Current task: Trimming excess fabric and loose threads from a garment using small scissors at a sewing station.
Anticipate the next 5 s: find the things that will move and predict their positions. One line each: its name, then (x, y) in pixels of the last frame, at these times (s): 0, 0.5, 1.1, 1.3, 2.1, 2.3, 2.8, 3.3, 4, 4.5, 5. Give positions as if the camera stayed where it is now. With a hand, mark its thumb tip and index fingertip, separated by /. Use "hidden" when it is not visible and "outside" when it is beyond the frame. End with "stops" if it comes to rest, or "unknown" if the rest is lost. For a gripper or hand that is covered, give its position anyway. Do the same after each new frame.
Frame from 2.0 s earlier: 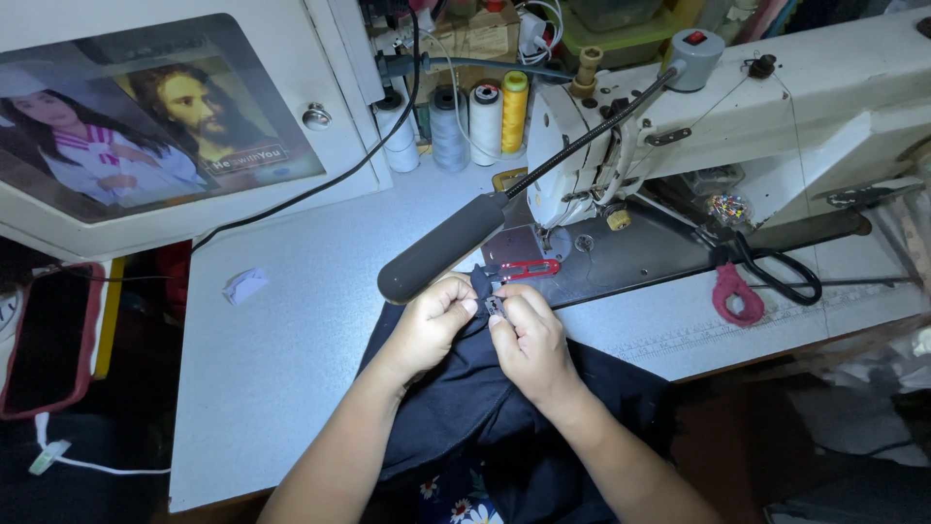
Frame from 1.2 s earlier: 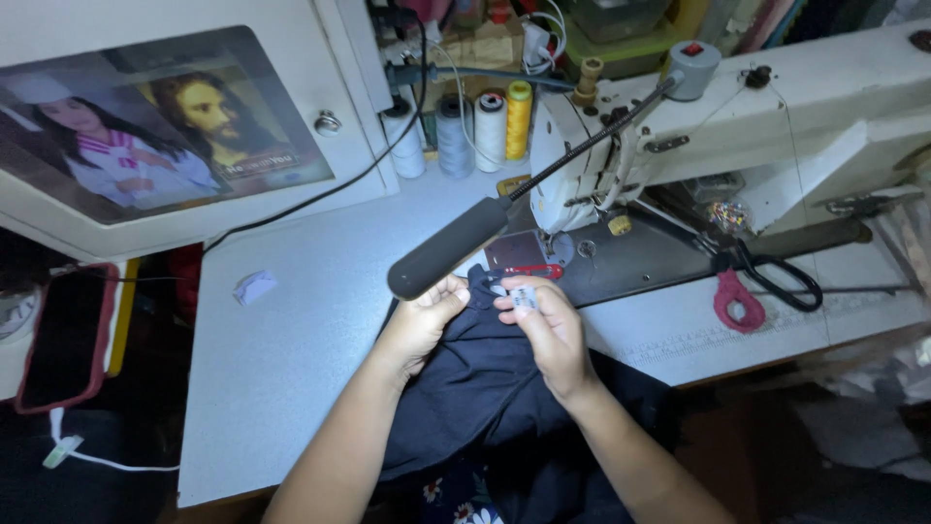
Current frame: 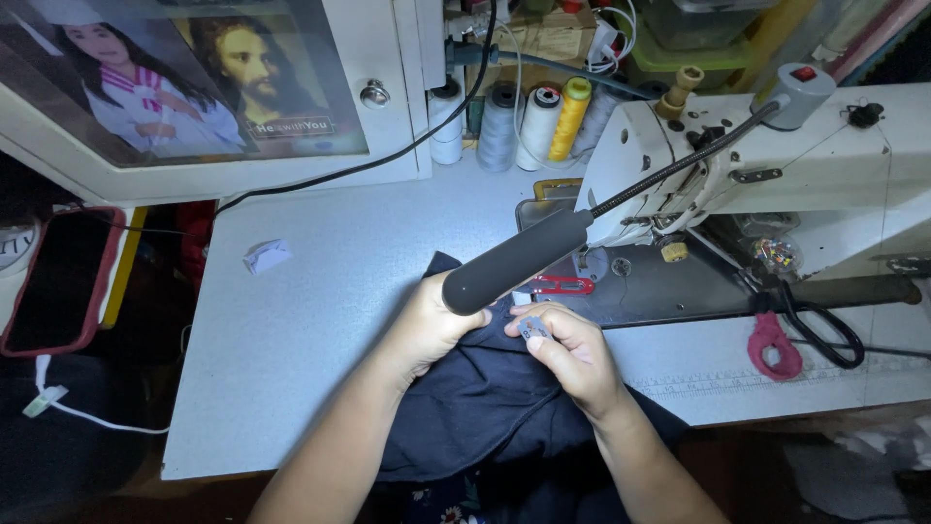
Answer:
left hand: (494, 314)/(497, 289) (504, 320)/(499, 308) (504, 309)/(502, 284) (500, 313)/(502, 289) (503, 318)/(500, 305) (505, 319)/(501, 305) (503, 314)/(499, 304) (503, 319)/(501, 311) (496, 316)/(501, 313) (508, 332)/(496, 318) (493, 319)/(495, 322)

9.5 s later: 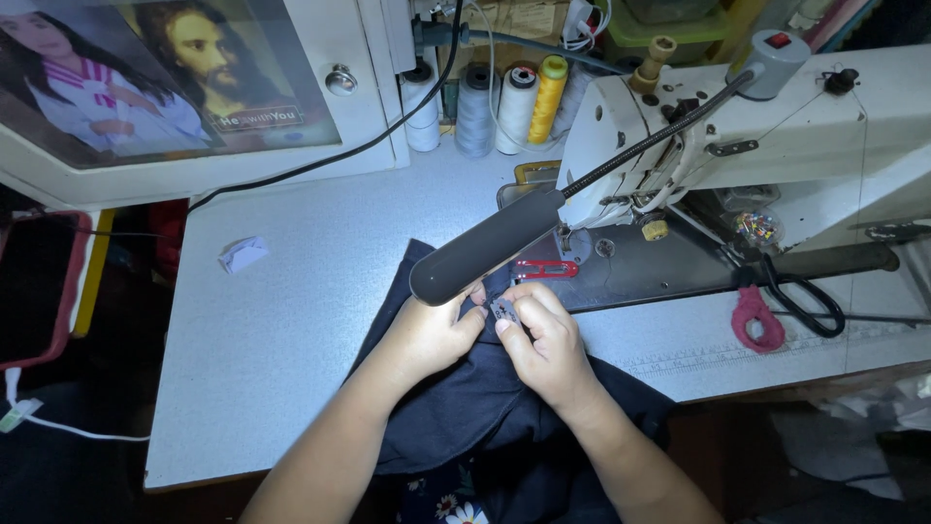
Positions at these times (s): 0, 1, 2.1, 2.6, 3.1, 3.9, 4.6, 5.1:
left hand: (484, 307)/(484, 301) (482, 310)/(483, 305) (481, 310)/(483, 305) (483, 304)/(483, 299) (483, 298)/(485, 291) (481, 295)/(481, 282) (484, 292)/(484, 281) (486, 289)/(487, 277)

